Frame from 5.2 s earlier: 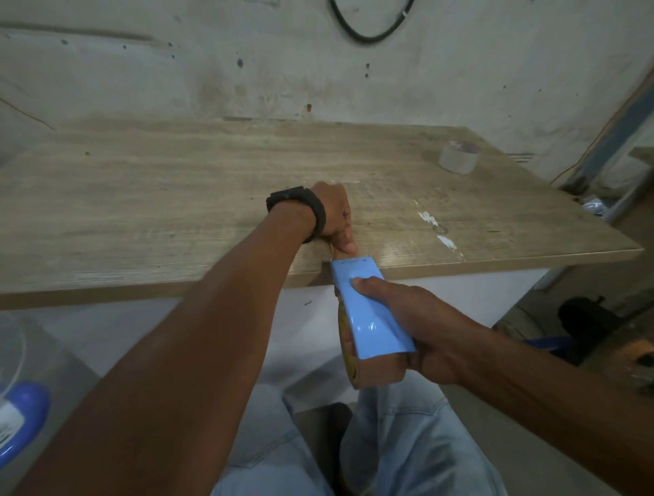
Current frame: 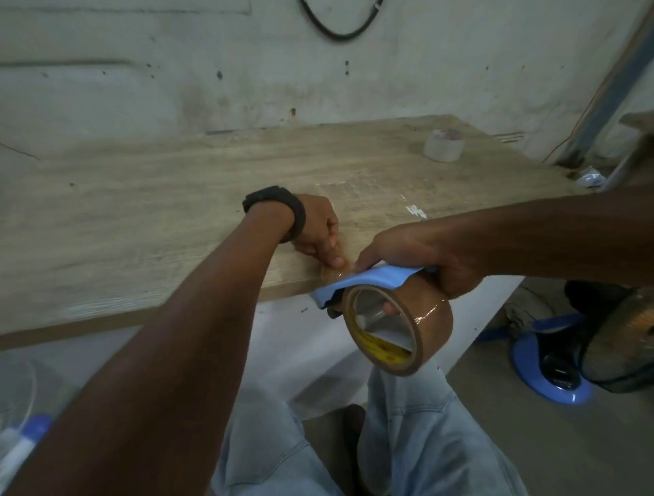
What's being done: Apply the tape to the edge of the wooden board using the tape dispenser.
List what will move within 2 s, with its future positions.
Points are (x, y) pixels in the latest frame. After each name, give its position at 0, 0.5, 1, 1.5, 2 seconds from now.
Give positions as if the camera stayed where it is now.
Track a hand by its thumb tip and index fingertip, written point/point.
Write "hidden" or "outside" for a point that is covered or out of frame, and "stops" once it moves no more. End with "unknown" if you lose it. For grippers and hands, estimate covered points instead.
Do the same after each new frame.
blue tape dispenser with brown tape roll: (386, 315) (364, 158) (353, 177) (351, 184) (348, 183)
left hand: (343, 262)/(333, 244) (340, 243)/(320, 239) (305, 204)/(302, 207) (300, 199)/(299, 206) (295, 200)/(296, 203)
right hand: (349, 282)/(365, 304) (348, 137)/(348, 143) (334, 196)/(335, 193) (339, 207)/(336, 208) (335, 215)/(337, 199)

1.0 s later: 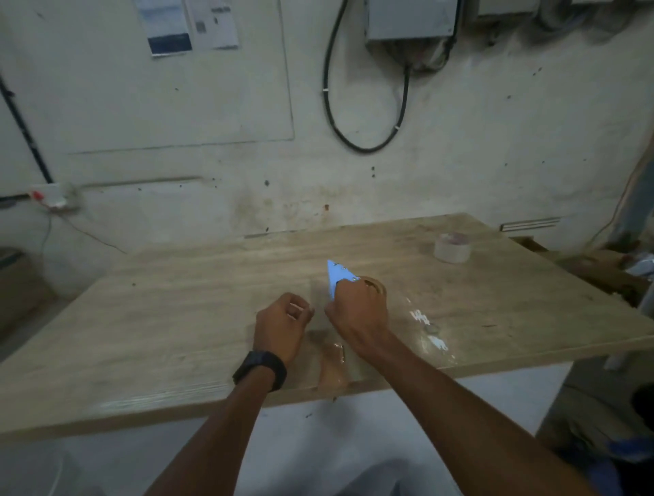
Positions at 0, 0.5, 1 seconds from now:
right hand: (336, 304)/(338, 299) (343, 312)/(342, 310) (339, 320)/(342, 304)

